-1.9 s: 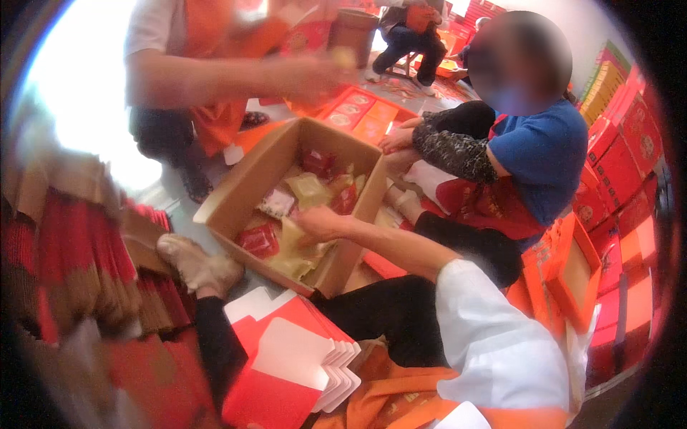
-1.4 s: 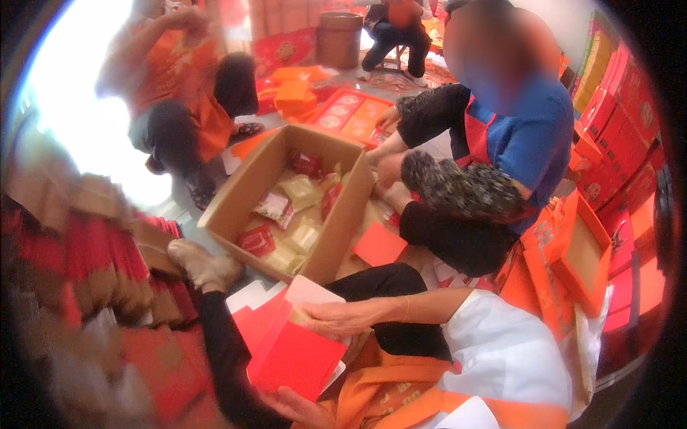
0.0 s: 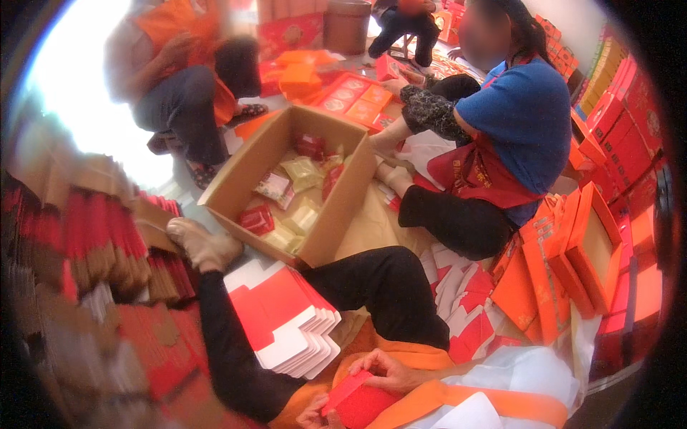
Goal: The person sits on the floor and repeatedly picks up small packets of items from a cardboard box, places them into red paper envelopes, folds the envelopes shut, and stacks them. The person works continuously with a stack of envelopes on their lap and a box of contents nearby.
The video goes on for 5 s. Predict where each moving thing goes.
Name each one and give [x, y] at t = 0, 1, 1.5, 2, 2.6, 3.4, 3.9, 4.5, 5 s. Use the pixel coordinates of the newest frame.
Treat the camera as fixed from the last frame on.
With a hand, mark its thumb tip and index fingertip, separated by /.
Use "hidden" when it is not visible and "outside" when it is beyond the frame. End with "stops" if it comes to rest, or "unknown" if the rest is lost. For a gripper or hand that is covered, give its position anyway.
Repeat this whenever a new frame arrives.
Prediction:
red paper box envelope: [360, 402] [366, 404] [380, 214] [377, 225] [371, 230] stops
red paper box envelope: [270, 307] [270, 307] [270, 307] [270, 307] [266, 303] [297, 335] [316, 342] [351, 392] [360, 397]
left hand: [334, 409]/[328, 400] [340, 406]/[332, 393] [271, 374]/[259, 364] [279, 323]/[242, 319] [257, 324]/[264, 322] [314, 378]/[311, 371] [313, 366]/[307, 360] [329, 399]/[308, 384] [324, 396]/[318, 394]
right hand: [365, 382]/[361, 375] [364, 387]/[353, 389] [410, 187]/[400, 183] [392, 217]/[393, 204] [306, 333]/[299, 331] [339, 333]/[325, 331] [338, 372]/[328, 382] [349, 370]/[329, 356] [360, 374]/[361, 368]

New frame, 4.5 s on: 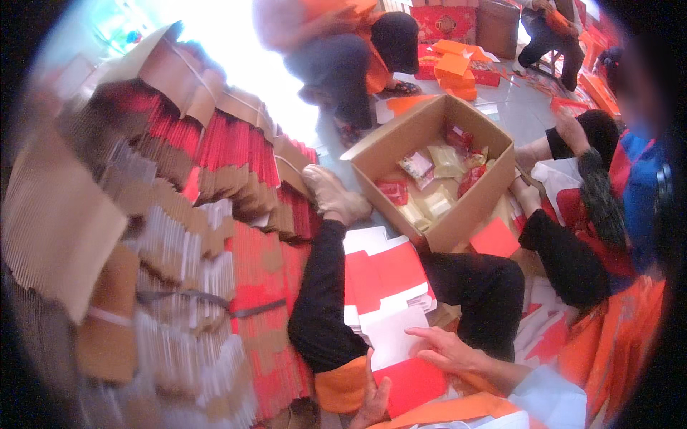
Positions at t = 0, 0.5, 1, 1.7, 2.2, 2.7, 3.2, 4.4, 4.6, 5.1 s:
red paper box envelope: [408, 378] [413, 386] [412, 385] [416, 384] [415, 390] [362, 333] [359, 324] [385, 323] [413, 352] [422, 391]
yellow snack packet: hidden [437, 201] [437, 201] [437, 201] [437, 201] [437, 201] [438, 192] [405, 299] [391, 332] [403, 380]
left hand: [385, 375]/[374, 355] [384, 371]/[379, 366] [391, 363]/[389, 356] [389, 369]/[395, 359] [417, 383]/[408, 365] [330, 338]/[321, 327] [324, 336]/[319, 326] [362, 346]/[356, 331] [382, 362]/[371, 341] [390, 372]/[395, 360]
right hand: [418, 357]/[409, 337] [425, 365]/[429, 360] [417, 355]/[416, 345] [427, 348]/[417, 350] [428, 370]/[421, 365] [411, 214]/[411, 204] [414, 211]/[412, 195] [405, 327]/[399, 302] [433, 334]/[425, 315] [434, 365]/[439, 369]

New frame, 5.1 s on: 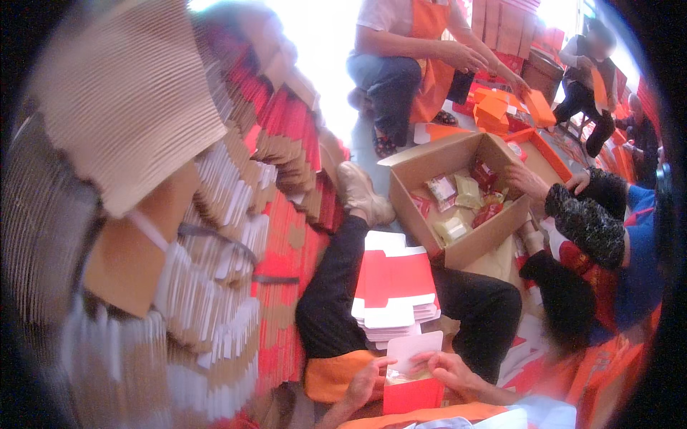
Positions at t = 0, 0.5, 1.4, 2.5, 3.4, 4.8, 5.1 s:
red paper box envelope: [413, 393] [409, 394] [407, 393] [522, 244] [487, 268] stops
red paper box envelope: [394, 277] [394, 277] [394, 277] [394, 277] [396, 278] [408, 365] [413, 383]
left hand: [385, 371]/[391, 360] [392, 381]/[392, 379] [391, 379]/[395, 372] [380, 283]/[361, 268] [377, 266]/[373, 261] [398, 373]/[382, 353] [391, 372]/[390, 366]
right hand: [430, 369]/[433, 374] [431, 374]/[433, 377] [424, 371]/[421, 368] [546, 238]/[541, 233] [407, 310]/[401, 301] [433, 343]/[425, 324] [432, 359]/[430, 361]

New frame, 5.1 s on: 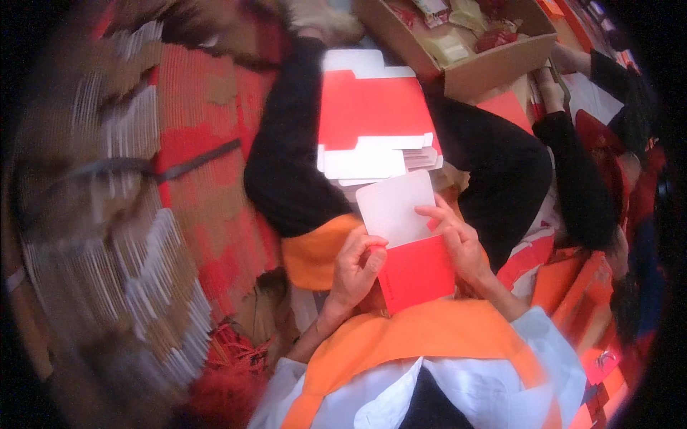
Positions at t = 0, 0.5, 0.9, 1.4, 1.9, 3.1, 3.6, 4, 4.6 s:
red paper box envelope: [413, 266] [417, 270] [417, 268] [419, 263] [421, 266] [365, 203] [320, 180] [331, 146] [372, 144]
red snack packet: hidden hidden hidden hidden hidden hidden hidden [487, 51] [422, 117]
left hand: [385, 253]/[382, 242] [393, 249]/[386, 237] [387, 249]/[390, 235] [383, 240]/[384, 226] [383, 249]/[391, 232] [328, 191]/[309, 163] [273, 184]/[273, 178] [286, 161]/[287, 151] [344, 181]/[309, 168]
right hand: [437, 233]/[434, 236] [435, 237]/[434, 227] [439, 229]/[433, 229] [441, 219]/[429, 223] [443, 222]/[431, 225] [519, 87]/[510, 85] [454, 38]/[451, 24] [483, 56]/[479, 41] [435, 122]/[423, 114]

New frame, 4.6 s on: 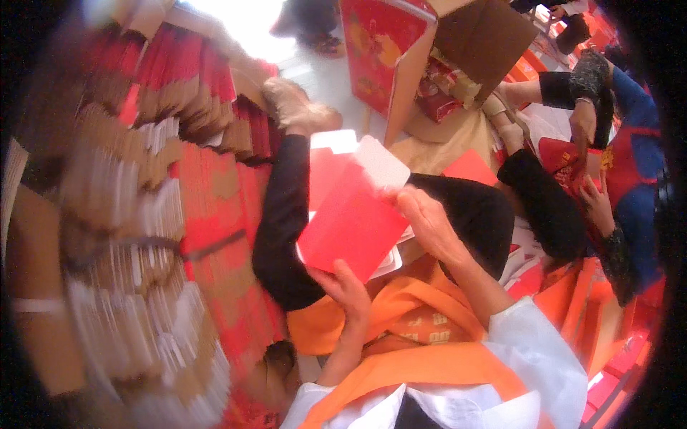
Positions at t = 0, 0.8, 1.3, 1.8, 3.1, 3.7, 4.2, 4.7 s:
red paper box envelope: [352, 225] [409, 328] [405, 327] [405, 327] [474, 167] [468, 165] stops
red paper box envelope: [351, 184] [351, 184] [351, 184] [351, 184] [351, 184] [348, 170] [354, 171] [360, 205]
red snack packet: [388, 196] [393, 308] hidden hidden hidden hidden hidden hidden
left hand: [333, 258]/[305, 250] [383, 323]/[376, 297] [386, 325]/[371, 314] [375, 317]/[379, 311] [337, 211]/[314, 197] [334, 197]/[300, 178] [330, 172]/[310, 163] [354, 234]/[353, 227]
right hand: [397, 198]/[388, 194] [421, 314]/[412, 296] [422, 312]/[432, 291] [419, 299]/[413, 297] [479, 142]/[473, 146] [367, 187]/[361, 186] [362, 196]/[354, 194] [419, 200]/[398, 199]

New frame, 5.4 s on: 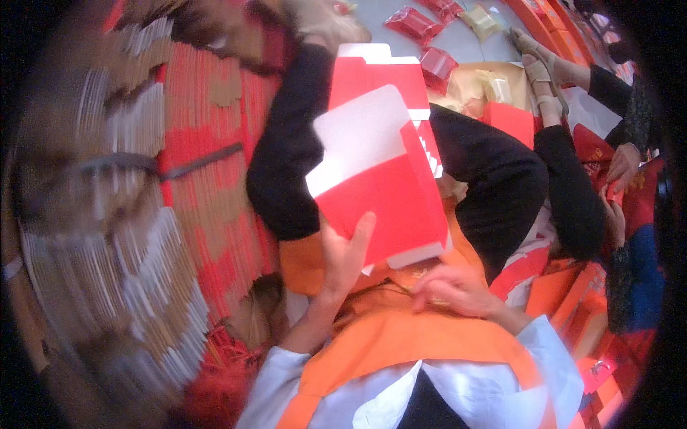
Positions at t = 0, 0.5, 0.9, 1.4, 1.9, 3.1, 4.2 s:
red paper box envelope: [381, 198] [394, 158] [368, 198] [395, 278] [399, 275] [397, 249] [343, 149]
red snack packet: [437, 68] [437, 68] [437, 68] [437, 68] [437, 68] [437, 68] [409, 102]
left hand: [368, 211]/[350, 192] [375, 235]/[353, 209] [367, 223]/[337, 204] [375, 267]/[359, 230] [377, 263]/[368, 253] [394, 258]/[382, 214] [303, 172]/[291, 159]
right hand: [427, 295]/[413, 292] [440, 127]/[447, 96] [411, 221]/[406, 176] [421, 261]/[418, 258] [418, 251]/[414, 238] [434, 180]/[427, 174] [411, 101]/[412, 59]

